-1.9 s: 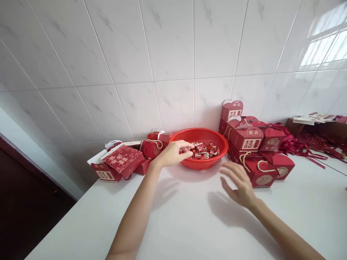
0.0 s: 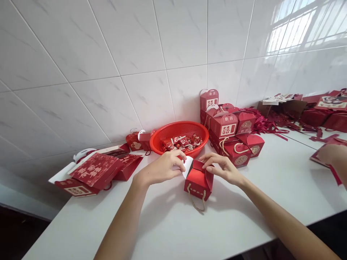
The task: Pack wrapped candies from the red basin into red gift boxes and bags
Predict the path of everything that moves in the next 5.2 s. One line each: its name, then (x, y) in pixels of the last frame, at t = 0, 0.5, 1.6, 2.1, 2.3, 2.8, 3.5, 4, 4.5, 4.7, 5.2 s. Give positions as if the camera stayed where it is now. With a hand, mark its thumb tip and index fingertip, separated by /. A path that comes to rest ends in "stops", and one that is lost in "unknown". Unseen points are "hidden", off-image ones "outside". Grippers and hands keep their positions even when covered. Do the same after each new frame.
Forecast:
red gift box with rope handles: (198, 181) (197, 180) (192, 182) (187, 181) (188, 176) (186, 179) stops
left hand: (183, 171)/(185, 178) (184, 169)/(182, 178) (181, 198)/(189, 171) (169, 185)/(180, 168) (170, 175)/(178, 164) (181, 157)/(189, 145) (181, 159)/(187, 151) (181, 151)/(187, 151) (181, 159)/(186, 155) (182, 158)/(186, 156) (183, 138)/(185, 136)
right hand: (206, 167)/(204, 170) (205, 180)/(207, 181) (204, 186)/(197, 166) (202, 187)/(199, 169) (204, 180)/(199, 160) (207, 162)/(204, 157) (205, 147)/(204, 149) (186, 136)/(187, 136) (184, 142)/(184, 140) (184, 142)/(185, 140) (186, 138)/(186, 133)

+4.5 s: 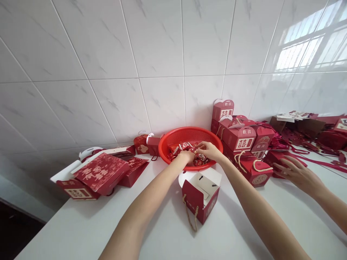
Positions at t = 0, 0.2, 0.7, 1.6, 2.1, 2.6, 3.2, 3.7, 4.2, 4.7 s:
handful of wrapped candies: hidden hidden (199, 146) (199, 148) (202, 143) (204, 140) (203, 141) (203, 141) stops
left hand: (191, 169)/(196, 165) (192, 168)/(197, 166) (196, 146)/(198, 145) (196, 140)/(200, 135) (191, 138)/(194, 131) (192, 155)/(187, 154) (192, 161)/(191, 159) (191, 146)/(193, 141) (188, 140)/(189, 136) (191, 137)/(193, 132)
right hand: (196, 151)/(196, 149) (196, 151)/(197, 149) (199, 147)/(198, 142) (195, 149)/(196, 147) (199, 143)/(203, 143) (203, 142)/(206, 140) (203, 143)/(205, 140) stops

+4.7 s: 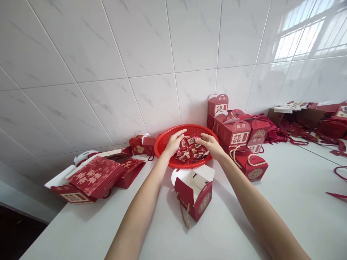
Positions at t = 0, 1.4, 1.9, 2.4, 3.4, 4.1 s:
handful of wrapped candies: (194, 140) (199, 135) (199, 135) (198, 136) (193, 144) (192, 174)
left hand: (184, 135)/(187, 130) (188, 152)/(188, 146) (192, 147)/(190, 143) (191, 139)/(191, 140) (191, 177)/(195, 166) (175, 202)/(181, 179)
right hand: (194, 140)/(196, 137) (201, 132)/(202, 134) (200, 132)/(202, 134) (199, 133)/(202, 135) (192, 142)/(199, 147) (192, 174)/(192, 180)

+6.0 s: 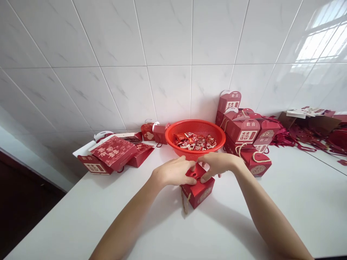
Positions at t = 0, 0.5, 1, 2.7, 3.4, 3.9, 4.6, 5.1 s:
red gift box with rope handles: (197, 186) (198, 185) (199, 180) (256, 139) (256, 161) (254, 162) stops
red floral gift bag: (114, 152) (114, 152) (114, 152) (114, 152) (114, 152) (114, 152) (114, 152) (124, 155)
left hand: (198, 181)/(192, 176) (196, 181)/(193, 169) (196, 176)/(195, 163) (200, 152)/(205, 150) (199, 156)/(204, 151) (198, 157)/(203, 152) (113, 128)/(104, 123) (120, 140)/(115, 141)
right hand: (201, 186)/(198, 170) (203, 176)/(194, 159) (209, 159)/(204, 152) (286, 111)/(288, 116) (256, 135)/(258, 139) (257, 136)/(260, 140) (236, 133)/(238, 131) (196, 162)/(194, 156)

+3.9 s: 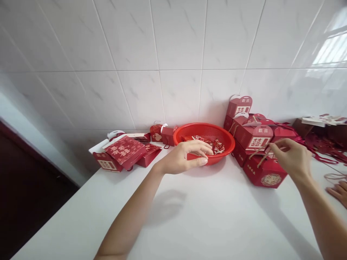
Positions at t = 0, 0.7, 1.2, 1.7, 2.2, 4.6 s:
red floral gift bag: (126, 151) (126, 151) (134, 154) (153, 168) (156, 169) (189, 177)
open red gift box with white flap: (107, 160) (107, 160) (107, 160) (115, 157) (122, 154) (122, 154)
left hand: (208, 162)/(214, 157) (127, 128)/(118, 123) (131, 140)/(126, 140) unknown
right hand: (270, 143)/(273, 147) (247, 139)/(250, 137) (204, 166)/(203, 160) (207, 167)/(205, 162) (205, 174)/(200, 171) (210, 145)/(211, 146)

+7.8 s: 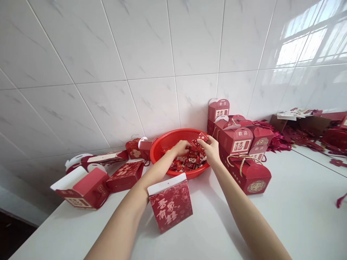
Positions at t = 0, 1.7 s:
left hand: (180, 164)/(188, 158) (194, 162)/(195, 160)
right hand: (197, 138)/(200, 139) (205, 135)/(204, 137)

